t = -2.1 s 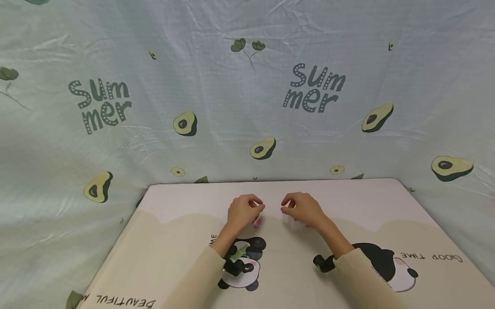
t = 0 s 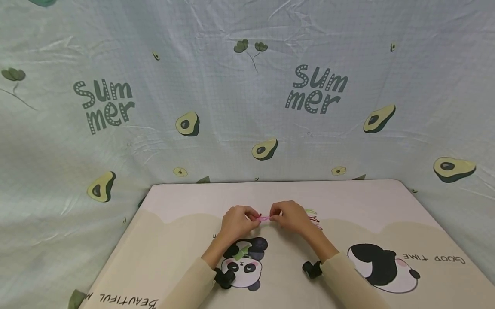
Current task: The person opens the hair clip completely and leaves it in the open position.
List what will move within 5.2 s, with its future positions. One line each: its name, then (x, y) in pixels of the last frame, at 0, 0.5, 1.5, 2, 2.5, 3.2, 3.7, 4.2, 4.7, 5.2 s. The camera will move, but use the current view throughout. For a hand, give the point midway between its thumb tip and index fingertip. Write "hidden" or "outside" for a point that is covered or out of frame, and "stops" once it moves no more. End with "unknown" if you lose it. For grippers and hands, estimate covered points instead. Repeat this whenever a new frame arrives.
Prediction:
pink snap hair clip: (265, 219) (271, 218) (282, 221) stops
left hand: (256, 220) (262, 220) (273, 221) stops
right hand: (268, 219) (275, 219) (287, 222) (286, 222) (284, 224) (286, 223) (287, 226) stops

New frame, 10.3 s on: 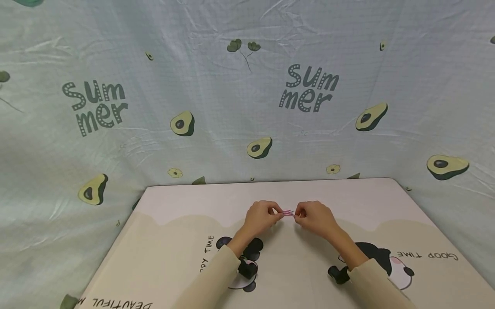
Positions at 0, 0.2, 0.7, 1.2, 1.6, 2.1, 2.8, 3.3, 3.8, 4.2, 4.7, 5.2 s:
left hand: (280, 215) (279, 218) (279, 218) (279, 218) (277, 217) (255, 211) (244, 222) (244, 221) (244, 221) (243, 220) (245, 217) (249, 217)
right hand: (293, 218) (293, 221) (293, 220) (292, 221) (290, 219) (279, 214) (256, 214) (256, 217) (256, 218) (256, 217) (257, 213) (262, 214)

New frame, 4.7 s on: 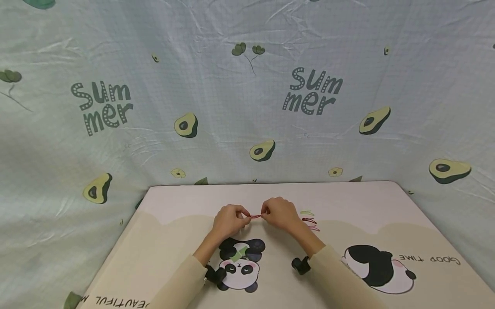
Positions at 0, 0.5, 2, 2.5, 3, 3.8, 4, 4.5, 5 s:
red snap hair clip: (256, 216) (260, 216) (281, 222) stops
left hand: (247, 218) (251, 219) (271, 223) stops
right hand: (259, 215) (264, 216) (286, 223) stops

